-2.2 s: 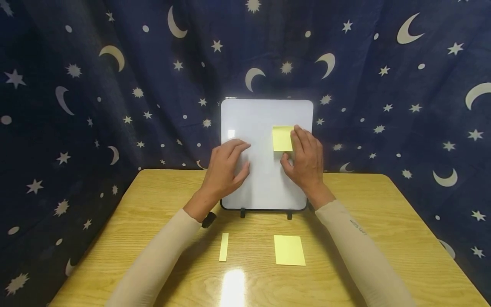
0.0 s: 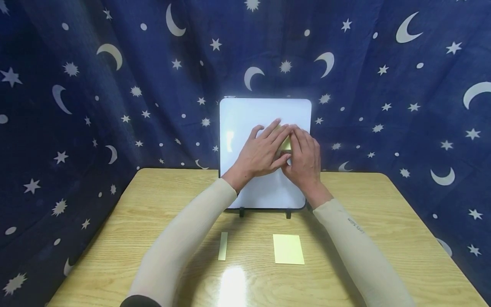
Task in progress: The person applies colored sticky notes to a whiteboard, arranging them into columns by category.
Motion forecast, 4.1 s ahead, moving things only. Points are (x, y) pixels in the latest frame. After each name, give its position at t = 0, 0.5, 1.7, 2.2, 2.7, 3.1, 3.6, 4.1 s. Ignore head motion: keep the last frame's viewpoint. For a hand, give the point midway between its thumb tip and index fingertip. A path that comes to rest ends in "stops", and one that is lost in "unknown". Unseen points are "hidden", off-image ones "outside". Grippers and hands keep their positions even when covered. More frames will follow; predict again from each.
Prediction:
left hand: (292, 141) (288, 141) (276, 141) unknown

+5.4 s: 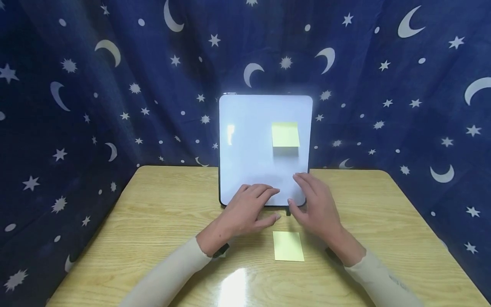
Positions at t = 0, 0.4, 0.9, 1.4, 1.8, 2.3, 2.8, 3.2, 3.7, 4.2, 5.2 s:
left hand: (281, 204) (283, 215) (284, 233) (285, 245) (284, 249) (283, 250) (284, 251) (285, 251) (285, 249) (285, 246) (292, 273)
right hand: (295, 189) (292, 200) (293, 213) (292, 226) (292, 241) (290, 251) (291, 252) (291, 251) (290, 252) (293, 253) (296, 248)

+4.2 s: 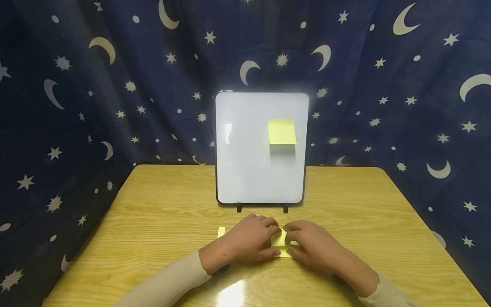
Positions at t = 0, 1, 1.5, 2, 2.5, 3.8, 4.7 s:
yellow square sticky note: (282, 239) (282, 235) (281, 236) (281, 235) (281, 235) (282, 232) (281, 229)
left hand: (282, 243) (288, 270) (288, 277) (286, 273) stops
right hand: (290, 250) (293, 245) (292, 245) (292, 243) (291, 242) (292, 234) (291, 228)

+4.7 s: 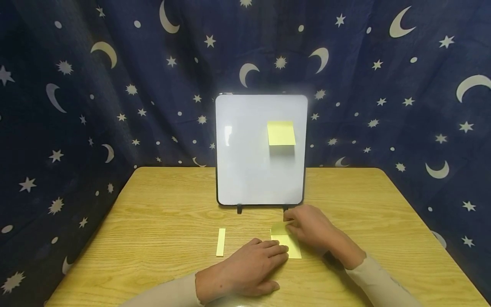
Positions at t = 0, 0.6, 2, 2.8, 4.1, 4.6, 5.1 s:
yellow square sticky note: (282, 229) (282, 226) (284, 200) (281, 189) (282, 177) (282, 173) (281, 170)
left hand: (286, 273) (286, 273) (287, 271) (285, 272) (242, 186) (214, 167) (215, 167)
right hand: (291, 229) (290, 226) (292, 203) (292, 193) (293, 178) (292, 174) (290, 172)

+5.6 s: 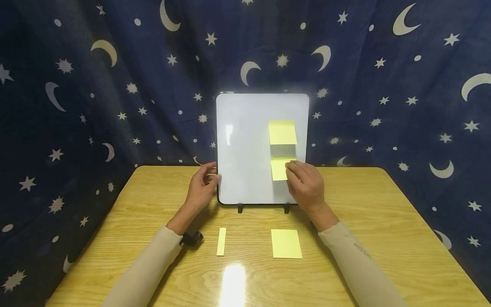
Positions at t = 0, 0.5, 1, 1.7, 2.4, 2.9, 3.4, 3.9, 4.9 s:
right hand: (291, 170) (290, 170) (289, 170) (289, 170) (289, 171) (287, 173) (284, 178) (291, 174) (294, 172)

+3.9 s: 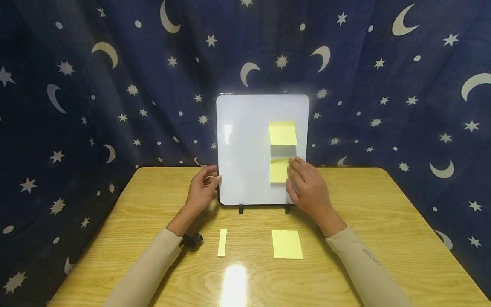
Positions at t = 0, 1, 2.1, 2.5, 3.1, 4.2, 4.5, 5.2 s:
left hand: (220, 173) (219, 174) (222, 171) (236, 177) (263, 180) (286, 176) (286, 176) (281, 176)

